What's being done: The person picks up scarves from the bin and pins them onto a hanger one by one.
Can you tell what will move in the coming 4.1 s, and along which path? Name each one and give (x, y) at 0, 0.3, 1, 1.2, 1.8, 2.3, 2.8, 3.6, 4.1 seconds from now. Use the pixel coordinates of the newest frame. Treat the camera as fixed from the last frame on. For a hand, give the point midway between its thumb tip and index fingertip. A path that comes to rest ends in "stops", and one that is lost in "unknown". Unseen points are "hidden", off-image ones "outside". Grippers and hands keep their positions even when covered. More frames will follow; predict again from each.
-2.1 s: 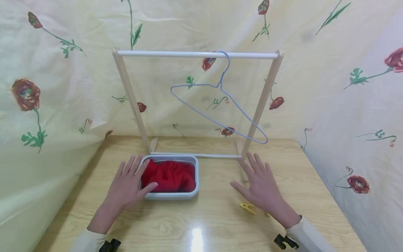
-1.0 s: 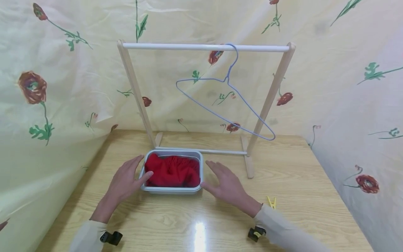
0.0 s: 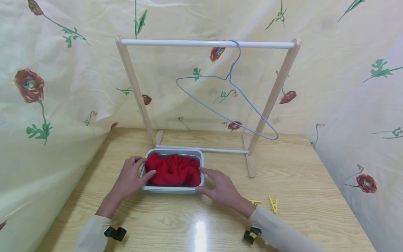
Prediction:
left hand: (157, 166) (158, 168) (162, 168) (163, 168) (166, 175) (166, 170) (164, 172) (165, 162) (170, 176)

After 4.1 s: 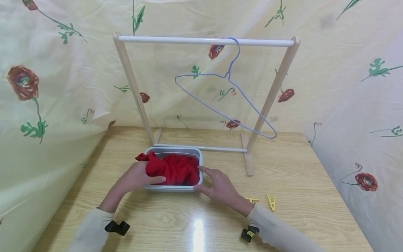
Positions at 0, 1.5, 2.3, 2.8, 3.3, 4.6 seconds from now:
red scarf: (171, 169) (163, 163) (160, 152) (158, 147) stops
left hand: (168, 175) (161, 156) (154, 137) (151, 130) stops

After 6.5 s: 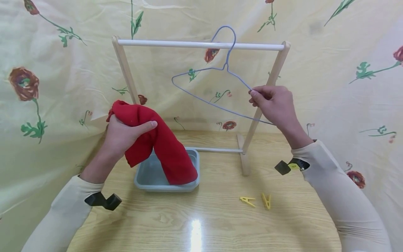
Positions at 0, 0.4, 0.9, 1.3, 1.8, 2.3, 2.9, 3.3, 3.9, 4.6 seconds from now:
red scarf: (158, 137) (160, 136) (165, 136) (168, 132) (175, 124) (186, 122) (192, 135) (195, 136) (198, 140) (200, 143)
blue wire hanger: (224, 84) (225, 80) (220, 97) (214, 110) (208, 120) (205, 126) (206, 122) (206, 122) (202, 124) (195, 122)
left hand: (151, 116) (153, 115) (158, 112) (166, 111) (170, 98) (183, 93) (191, 110) (193, 112) (198, 118) (204, 122)
right hand: (256, 93) (259, 89) (256, 105) (249, 117) (241, 128) (233, 138) (232, 137) (232, 137) (230, 140) (228, 138)

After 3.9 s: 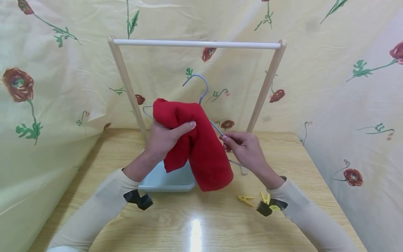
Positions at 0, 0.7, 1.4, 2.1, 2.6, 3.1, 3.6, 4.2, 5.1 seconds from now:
red scarf: (195, 140) (197, 143) (194, 143) (191, 148) (191, 150) (194, 160) (194, 167) (193, 166) (198, 157)
blue wire hanger: (199, 123) (192, 121) (186, 124) (188, 123) (189, 119) (189, 120) (186, 123) (185, 127) (186, 129)
left hand: (195, 117) (200, 121) (191, 115) (184, 124) (180, 120) (195, 129) (224, 154) (221, 156) (209, 143)

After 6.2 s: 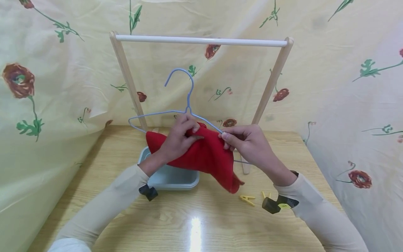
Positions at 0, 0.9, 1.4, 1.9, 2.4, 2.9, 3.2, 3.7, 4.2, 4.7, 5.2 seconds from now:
red scarf: (199, 153) (197, 170) (196, 171) (200, 173) (203, 166) (200, 162) (196, 157) (197, 158) (199, 156) (198, 158) (197, 160)
blue wire hanger: (188, 125) (185, 122) (185, 124) (184, 122) (189, 118) (190, 118) (195, 116) (196, 117) (201, 116) (200, 117) (198, 119)
left hand: (206, 135) (224, 154) (227, 158) (232, 155) (215, 150) (205, 147) (199, 146) (194, 142) (153, 131) (160, 132) (164, 135)
right hand: (227, 136) (227, 133) (227, 134) (225, 134) (230, 131) (230, 132) (233, 130) (237, 130) (239, 129) (239, 130) (236, 130)

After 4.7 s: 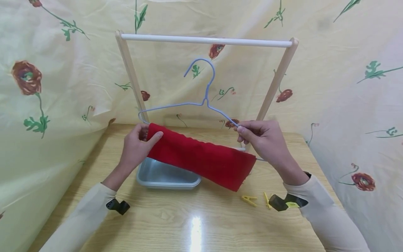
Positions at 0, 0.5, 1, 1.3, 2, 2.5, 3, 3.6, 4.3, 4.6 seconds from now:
blue wire hanger: (204, 116) (202, 118) (205, 114) (205, 113) (202, 114) (200, 116) (201, 118) (197, 118) (195, 120) (192, 124)
left hand: (163, 131) (168, 134) (166, 134) (166, 135) (160, 136) (191, 145) (197, 144) (221, 154) (238, 154) (237, 147)
right hand: (243, 130) (239, 131) (241, 126) (242, 126) (241, 126) (238, 127) (240, 129) (237, 129) (235, 132) (234, 133)

